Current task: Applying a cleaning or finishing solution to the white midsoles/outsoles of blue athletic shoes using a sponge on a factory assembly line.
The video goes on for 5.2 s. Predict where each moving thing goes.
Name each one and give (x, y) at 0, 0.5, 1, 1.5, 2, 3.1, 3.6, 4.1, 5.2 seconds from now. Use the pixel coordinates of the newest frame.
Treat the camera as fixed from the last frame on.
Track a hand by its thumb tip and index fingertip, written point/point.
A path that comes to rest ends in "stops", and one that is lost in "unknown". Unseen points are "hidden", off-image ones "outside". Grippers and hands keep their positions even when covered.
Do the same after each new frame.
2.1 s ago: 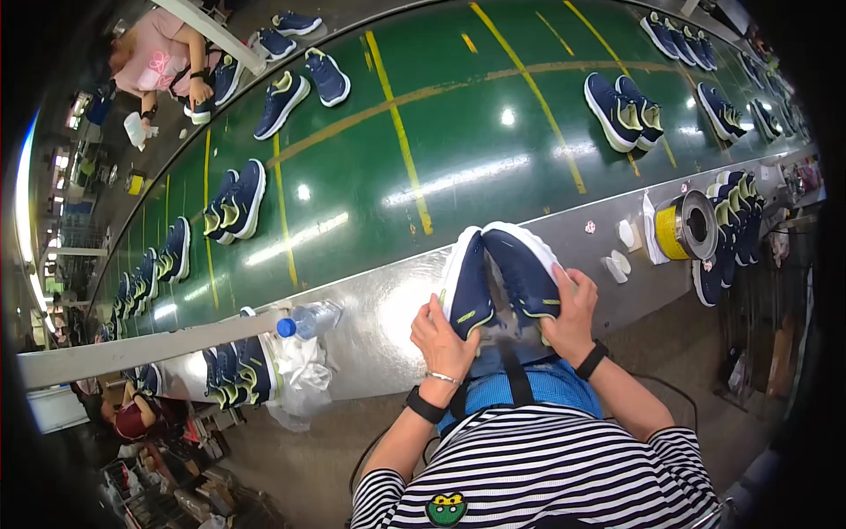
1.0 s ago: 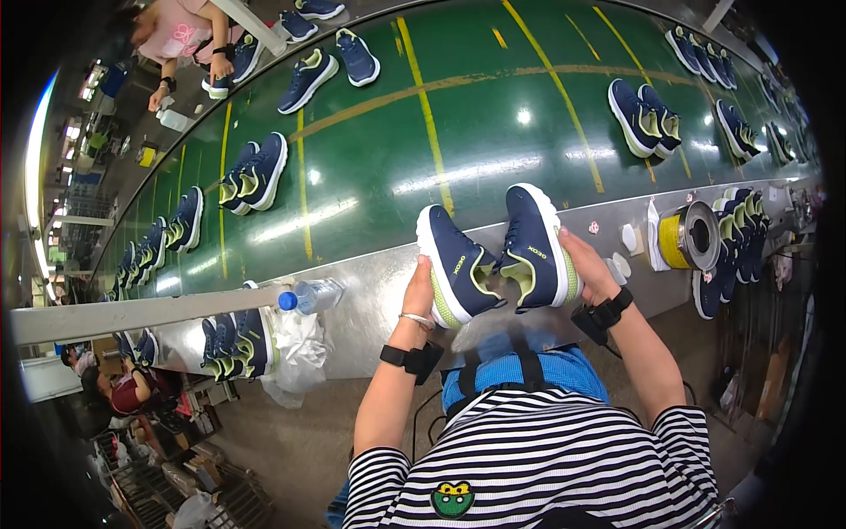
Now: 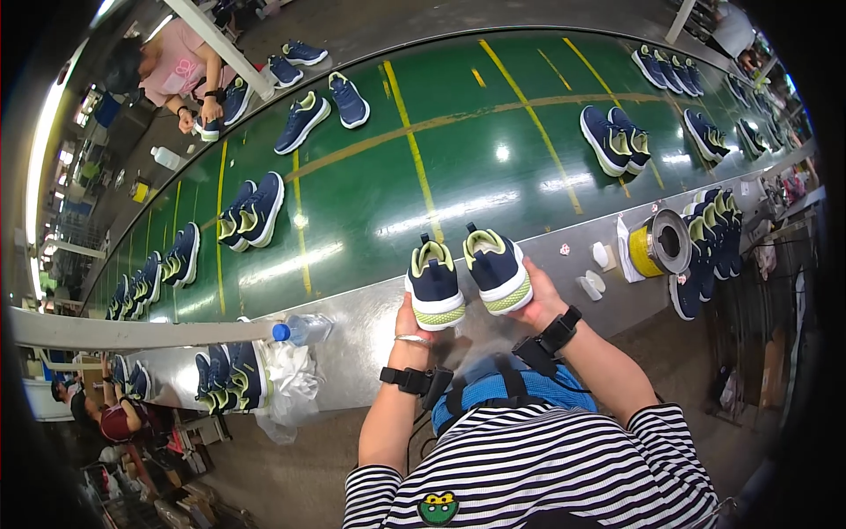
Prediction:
navy sneaker with white sole: (434, 282) (445, 278) (457, 317) (444, 312) (438, 315) (430, 308) (457, 261) (510, 165) (533, 148)
navy sneaker with white sole: (497, 268) (495, 266) (508, 301) (497, 305) (521, 296) (538, 279) (525, 248) (544, 156) (561, 141)
navy sneaker with white sole: (235, 213) (235, 213) (235, 213) (235, 213) (235, 213) (235, 213) (235, 213) (235, 213) (379, 283)
navy sneaker with white sole: (262, 209) (262, 209) (262, 209) (262, 209) (262, 209) (262, 209) (262, 209) (262, 209) (430, 259)
left hand: (408, 289)/(432, 278) (425, 280)/(443, 272) (428, 319)/(442, 305) (417, 298)/(432, 285) (447, 296)/(475, 295) (435, 279)/(485, 271) (447, 237)/(480, 239) (507, 156)/(496, 168) (452, 311)/(443, 300)
right hand: (525, 257)/(496, 256) (513, 258)/(490, 257) (524, 308)/(510, 286) (516, 291)/(505, 280) (505, 281)/(480, 284) (539, 257)/(486, 271) (543, 225)/(518, 231) (551, 146)/(554, 147) (486, 282)/(490, 262)

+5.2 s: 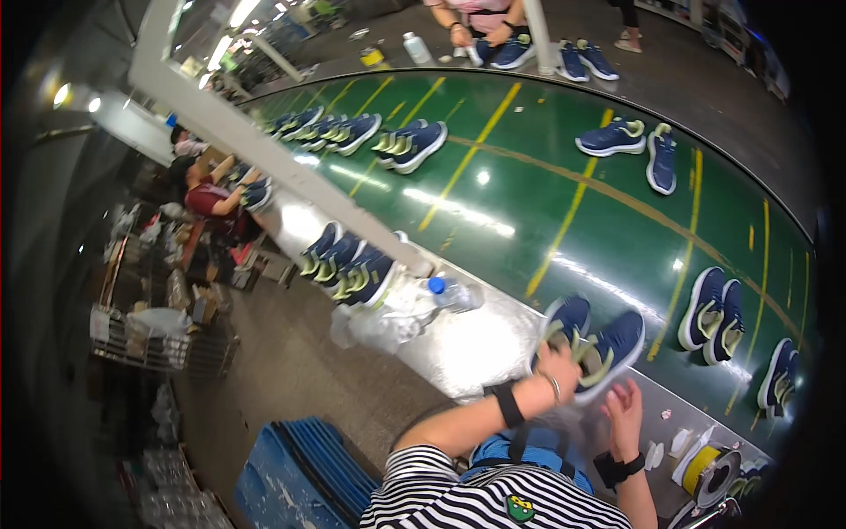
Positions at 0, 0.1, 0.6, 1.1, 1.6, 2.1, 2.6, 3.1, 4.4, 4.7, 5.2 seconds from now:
navy sneaker with white sole: (560, 333) (561, 357) (566, 357) (562, 384) (563, 385) (559, 384) (560, 380) (564, 393) (563, 397) (559, 394) (557, 406)
navy sneaker with white sole: (611, 354) (606, 381) (603, 382) (612, 415) (613, 420) (620, 425) (626, 422) (614, 416) stops
small white wiping cloth: (649, 456) (649, 456) (649, 456) (649, 456) (649, 456) (649, 456) (649, 456) (649, 456) (645, 460) (582, 412) (596, 362)
left hand: (568, 388)/(568, 374) (565, 419)/(565, 409) (544, 374)/(550, 342) (533, 395)/(546, 390) (537, 392)/(549, 383) (536, 389)/(549, 372) (524, 391)/(554, 362) (546, 385)/(547, 355) (545, 391)/(553, 364) (541, 389)/(549, 370) (545, 394)/(557, 371)
right hand: (611, 394)/(624, 379) (584, 414)/(609, 392) (588, 408)/(615, 388) (602, 437)/(607, 418) (601, 442)/(609, 423) (615, 444)/(624, 423) (616, 453)/(641, 426) (616, 430)/(635, 415) (647, 457)/(651, 452) (585, 409)/(589, 404) (600, 363)/(601, 362)

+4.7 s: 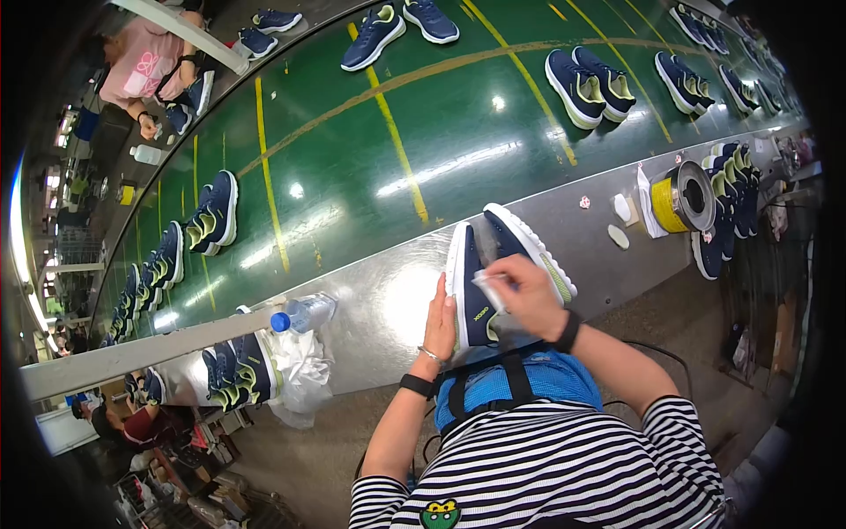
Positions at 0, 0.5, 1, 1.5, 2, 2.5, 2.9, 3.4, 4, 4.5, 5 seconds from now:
navy sneaker with white sole: (468, 288) (474, 300) (466, 288) (468, 292) (464, 287) (469, 288) (469, 288) (469, 288) (469, 288) (461, 290) (434, 280)
small white wiping cloth: (490, 288) (457, 238) (465, 267) (452, 253) (454, 290) (543, 292) (548, 297) (549, 274) (588, 248) stops
left hand: (449, 301)/(441, 279) (456, 301)/(444, 275) (450, 302)/(445, 278) (453, 304)/(442, 279) (450, 302)/(445, 278) (485, 323)/(480, 291) (506, 291)/(510, 255) (521, 307)/(525, 276) (521, 324)/(523, 297) (440, 293)/(434, 281) (402, 284)/(423, 275)
right hand: (493, 282)/(491, 275) (467, 233)/(467, 231) (469, 267)/(469, 256) (458, 252)/(456, 248) (464, 282)/(463, 282) (550, 282)/(549, 280) (555, 297)/(553, 296) (555, 269)/(553, 265) (595, 241)/(592, 236) (544, 265)/(538, 237) (554, 241)/(536, 240)

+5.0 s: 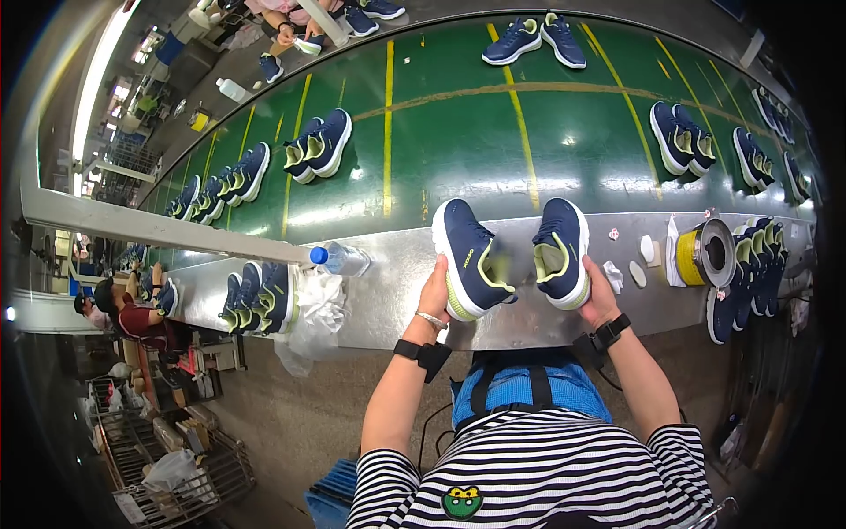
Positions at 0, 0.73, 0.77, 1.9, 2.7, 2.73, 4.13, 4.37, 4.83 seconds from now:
navy sneaker with white sole: (469, 259) (462, 262) (465, 262) (581, 337) (546, 409) (545, 409) (549, 388) (548, 374) (497, 290)
small white wiping cloth: (613, 276) (602, 271) (616, 268) (710, 269) (548, 382) (547, 383) (611, 347) (628, 317) (618, 278)
left hand: (441, 254)/(460, 255) (437, 254)/(456, 255) (435, 255)/(455, 255) (562, 310)/(568, 323) (564, 367)/(562, 380) (563, 366)/(562, 380) (548, 357)/(546, 378) (539, 349)/(541, 361) (469, 291)/(494, 293)
right hand: (583, 258)/(567, 254) (618, 272)/(616, 270) (619, 269)/(618, 267) (710, 268)/(709, 264) (562, 389)/(563, 387) (561, 390)/(562, 388) (613, 345)/(612, 344) (627, 309)/(628, 304) (620, 273)/(618, 265)

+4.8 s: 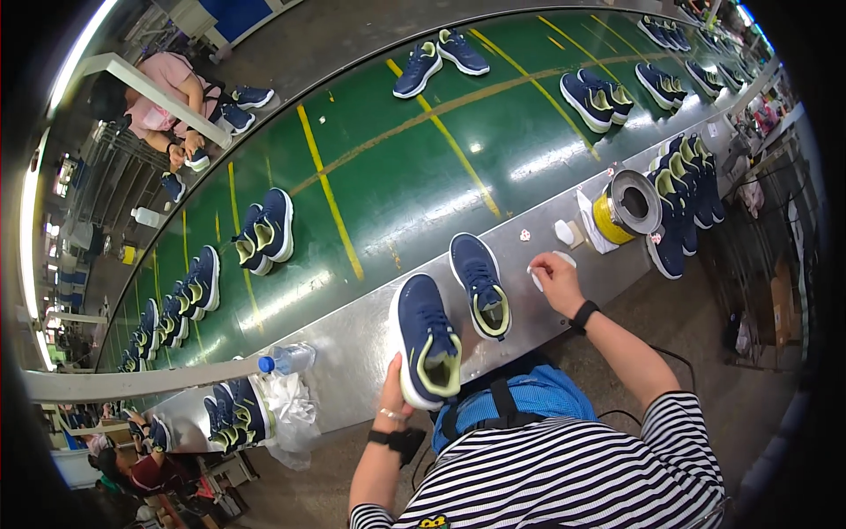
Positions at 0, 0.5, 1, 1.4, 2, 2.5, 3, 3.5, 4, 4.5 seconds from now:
navy sneaker with white sole: (426, 340) (444, 304) (435, 294) (468, 255) (514, 129) stops
navy sneaker with white sole: (478, 284) (475, 278) (483, 305) (476, 229) (527, 109) (549, 126) stops
navy sneaker with white sole: (251, 235) (251, 235) (251, 235) (251, 235) (257, 215) (309, 244) (361, 311) (385, 330) (389, 330) (388, 321)
navy sneaker with white sole: (275, 226) (275, 226) (275, 226) (275, 226) (289, 218) (361, 247) (443, 309) (454, 316) (451, 303) (452, 313)
left hand: (401, 351)/(426, 343) (425, 319)/(426, 311) (401, 291)/(440, 287) (388, 276)/(408, 278) (299, 269)/(289, 253) (383, 317)/(369, 303) (408, 373)/(386, 351) (399, 360)/(400, 345) (394, 356)/(387, 340) (412, 376)/(401, 367)
right hand: (536, 272)/(531, 266) (494, 353)/(466, 335) (437, 263)/(456, 278) (466, 252)/(486, 237) (529, 144)/(521, 124) (511, 309)/(566, 385) (457, 357)/(473, 318) (479, 340)/(471, 329) (477, 331)/(473, 302) (524, 272)/(522, 268)

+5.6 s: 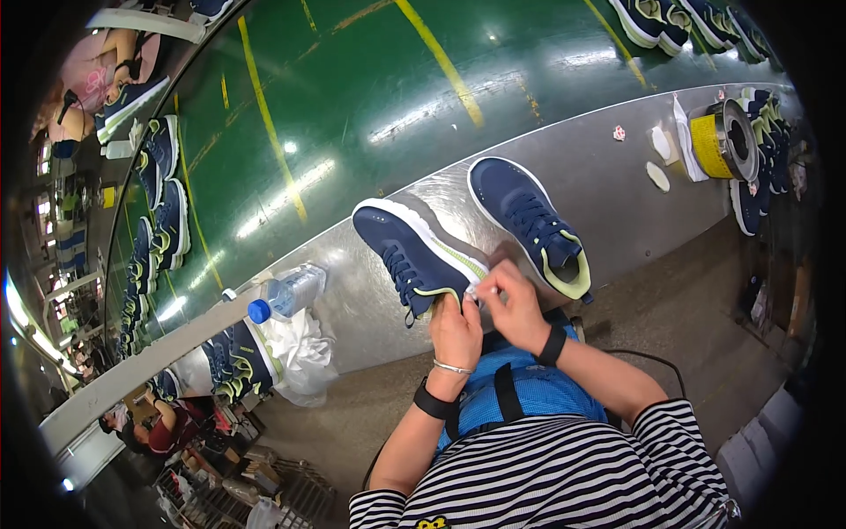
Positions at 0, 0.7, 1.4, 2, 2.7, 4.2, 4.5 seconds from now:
navy sneaker with white sole: (412, 257) (415, 250) (414, 262) (420, 249) (410, 255) (427, 246) (429, 245)
small white wiping cloth: (475, 294) (497, 269) (488, 295) (525, 325) (726, 141) (501, 267) (502, 268)
left hand: (469, 295)/(462, 296) (474, 289)/(464, 295) (465, 308)/(457, 311) (471, 290)/(462, 294) (441, 286)/(433, 281) (483, 289)/(475, 286) (482, 288)/(473, 288)
right hand: (483, 285)/(486, 286) (487, 270)/(492, 270) (488, 295)/(488, 293) (529, 302)/(528, 298) (729, 143)/(726, 135) (500, 272)/(496, 266) (501, 274)/(497, 269)

